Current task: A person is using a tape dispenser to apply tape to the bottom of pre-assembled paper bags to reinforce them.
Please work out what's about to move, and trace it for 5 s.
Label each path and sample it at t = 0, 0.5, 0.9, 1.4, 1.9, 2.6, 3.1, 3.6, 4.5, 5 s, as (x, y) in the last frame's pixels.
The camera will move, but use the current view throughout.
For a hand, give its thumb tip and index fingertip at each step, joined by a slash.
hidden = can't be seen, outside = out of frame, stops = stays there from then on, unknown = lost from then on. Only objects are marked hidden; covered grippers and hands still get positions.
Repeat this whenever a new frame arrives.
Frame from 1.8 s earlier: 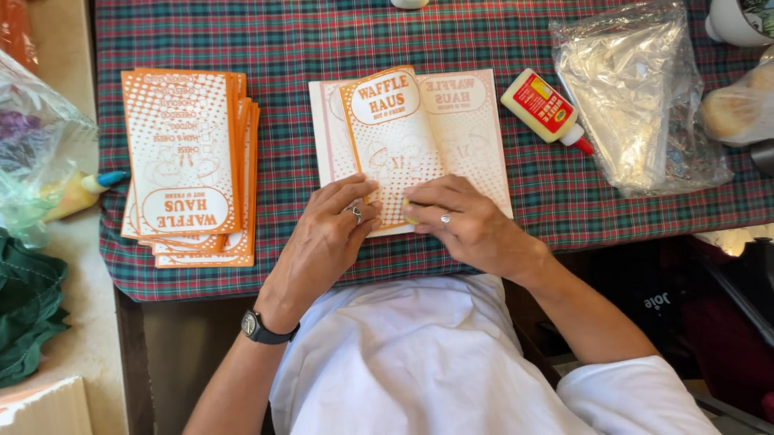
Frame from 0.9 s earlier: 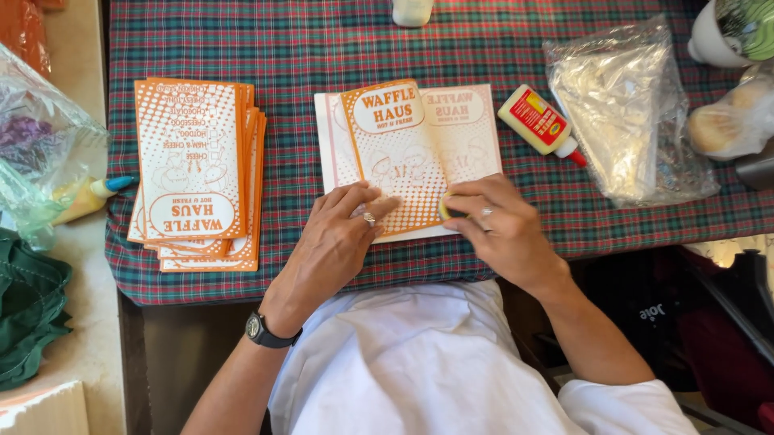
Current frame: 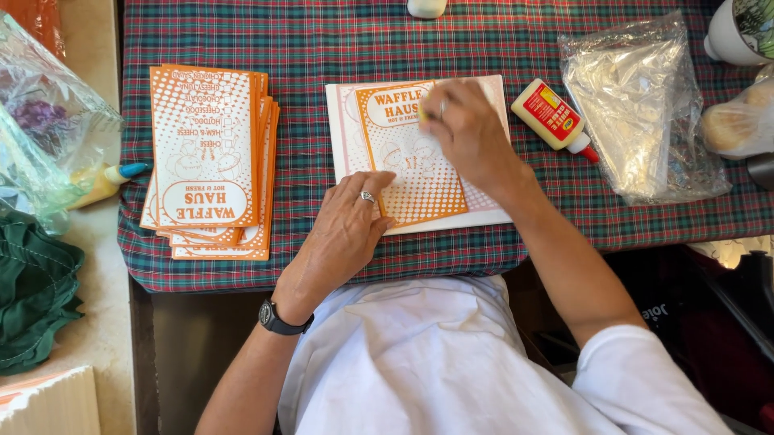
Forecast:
folded orange Waffle Haus paper bag: (410, 155) (420, 154) (420, 153) (416, 155) (409, 162) (415, 152) (423, 152) (417, 163) (208, 148) (221, 140)
small yellow tape roll: (429, 111) (500, 193) (498, 195) (447, 114) (376, 125) (466, 180) (488, 196) (541, 161) (550, 167) (553, 163)
left hand: (391, 216)/(394, 179) (391, 224)/(394, 179) (392, 221)/(407, 192) (396, 216)/(413, 206) (393, 214)/(408, 203) (394, 224)/(392, 187) (396, 220)/(397, 188) (404, 255)/(400, 220) (203, 79)/(169, 106) (288, 143)/(151, 68)
right hand: (423, 122)/(431, 122) (488, 204)/(487, 191) (486, 208)/(487, 195) (434, 131)/(442, 112) (367, 146)/(365, 123) (453, 189)/(454, 174) (475, 206)/(475, 194) (525, 164)/(536, 151) (535, 167)/(547, 158) (485, 212)/(501, 176)

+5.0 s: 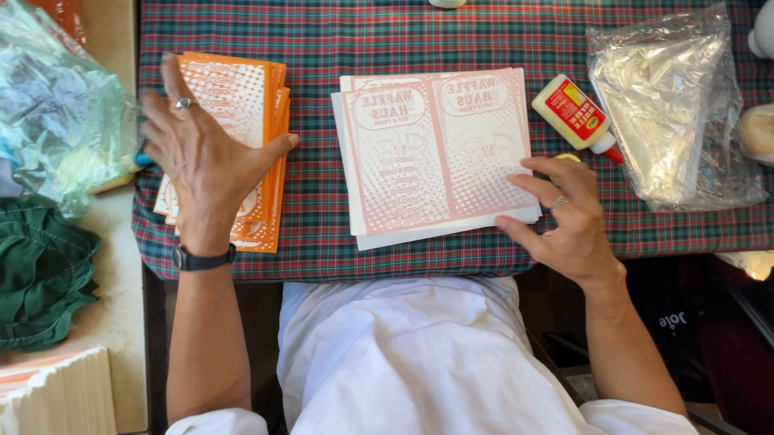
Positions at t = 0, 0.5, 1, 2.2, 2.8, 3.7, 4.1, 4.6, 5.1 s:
unfolded Waffle Haus printed sheet: (438, 152) (441, 156) (444, 149) (451, 146) (452, 149) (451, 142) (444, 157) (447, 147) (449, 147)
left hand: (298, 138)/(163, 61) (391, 251)/(352, 187) (379, 238)/(352, 186) (387, 232)/(367, 193) (388, 192)/(339, 134) (449, 220)/(423, 137) (453, 218)/(470, 187) (441, 239)/(415, 182) (372, 242)/(350, 183)
right hand: (495, 216)/(513, 179) (484, 227)/(500, 196) (506, 222)/(527, 176) (518, 225)/(531, 195) (525, 187)/(548, 157) (522, 131)/(542, 107) (465, 93)/(476, 62) (497, 97)/(514, 48) (522, 230)/(535, 190)

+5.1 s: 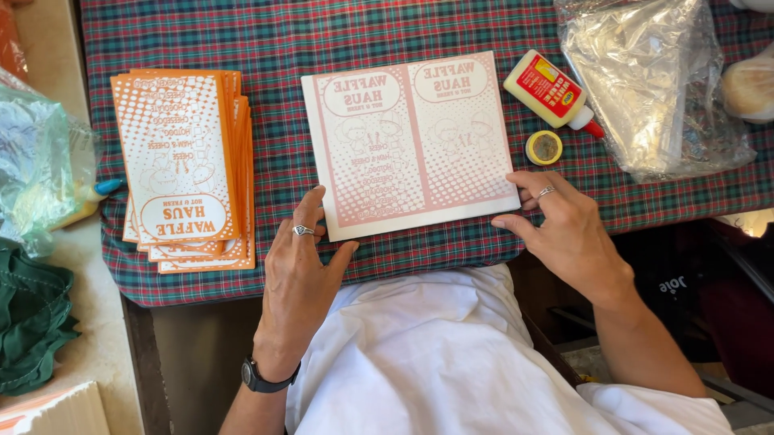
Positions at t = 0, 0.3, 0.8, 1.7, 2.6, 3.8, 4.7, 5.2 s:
left hand: (350, 247)/(319, 189) (350, 238)/(337, 202) (349, 230)/(340, 215) (342, 226)/(342, 215) (344, 227)/(342, 214) (356, 241)/(327, 199) (351, 239)/(318, 194) (358, 234)/(346, 219)
right hand: (502, 217)/(511, 175) (503, 212)/(510, 183) (501, 208)/(506, 186) (501, 210)/(504, 188) (501, 209)/(504, 187) (413, 131)/(415, 63) (495, 193)/(498, 131) (497, 217)/(499, 182)

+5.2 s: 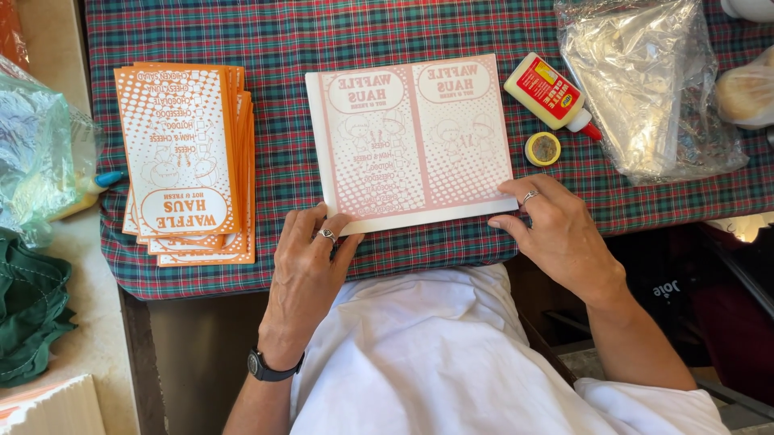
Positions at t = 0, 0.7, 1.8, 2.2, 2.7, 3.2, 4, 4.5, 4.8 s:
left hand: (358, 231)/(347, 216) (349, 221)/(344, 217) (356, 224)/(345, 215) (358, 221)/(345, 214) (361, 224)/(346, 216) (361, 228)/(344, 218) (357, 219)/(343, 216) (346, 216)/(337, 213) (348, 214)/(339, 219)
right hand: (496, 217)/(498, 183) (501, 207)/(498, 193) (501, 199)/(498, 196) (492, 208)/(496, 192) (494, 199)/(497, 193) (495, 203)/(499, 193) (497, 200)/(497, 193) (491, 210)/(514, 185) (405, 226)/(406, 211)

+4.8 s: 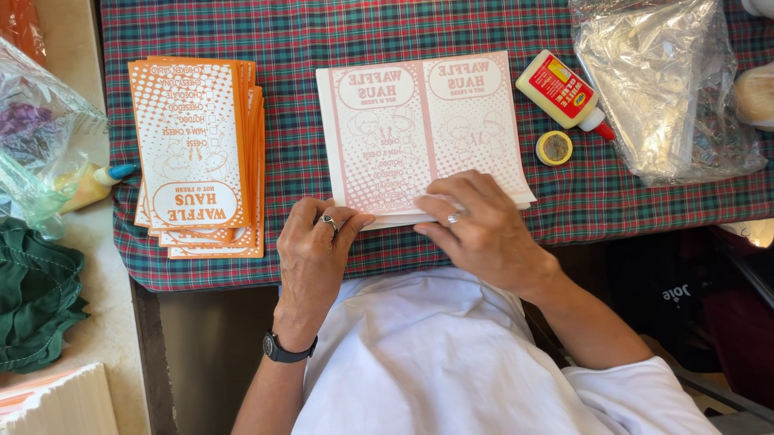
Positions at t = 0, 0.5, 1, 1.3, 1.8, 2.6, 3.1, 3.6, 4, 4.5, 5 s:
left hand: (357, 209)/(348, 214) (365, 215)/(353, 214) (367, 220)/(351, 212) (362, 224)/(350, 211) (359, 223)/(350, 214) (354, 215)/(348, 215) (355, 213)/(347, 211) (363, 227)/(351, 216) (356, 225)/(347, 219) (359, 223)/(348, 219) (351, 208)/(347, 214)
right hand: (414, 222)/(416, 207) (411, 203)/(413, 204) (415, 207)/(416, 213) (416, 207)/(417, 213) (415, 209)/(416, 213) (414, 211)/(415, 211) (411, 214)/(416, 211) (416, 209)/(417, 213) (415, 209)/(418, 213) (412, 206)/(417, 212) (414, 198)/(417, 202)

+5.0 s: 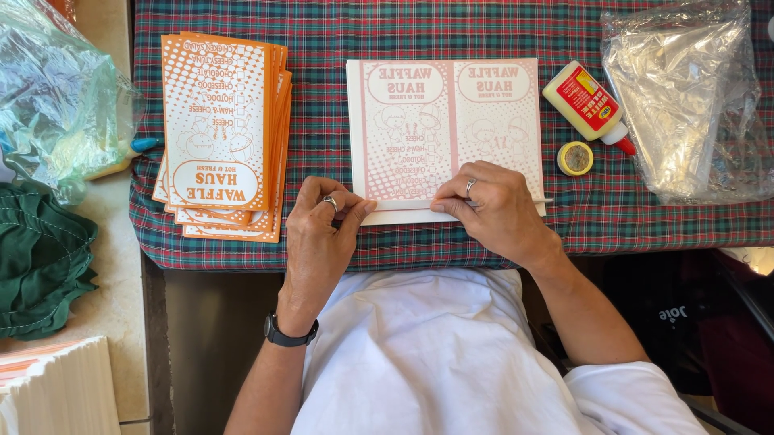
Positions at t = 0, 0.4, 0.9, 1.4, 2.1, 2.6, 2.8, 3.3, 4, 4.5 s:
left hand: (368, 200)/(363, 206) (368, 199)/(361, 206) (368, 198)/(358, 206) (366, 200)/(359, 206) (387, 227)/(399, 206) (429, 251)/(434, 206) (436, 259)/(438, 210) (444, 274)/(442, 207) (441, 278)/(454, 207) (437, 280)/(456, 207)
right hand: (431, 195)/(435, 199) (433, 196)/(435, 196) (434, 196)/(433, 196) (435, 197)/(433, 195) (434, 199)/(435, 197) (462, 197)/(464, 198) (463, 197)/(462, 198) (473, 203)/(477, 197) (476, 196)/(479, 195) (492, 199)/(495, 198)

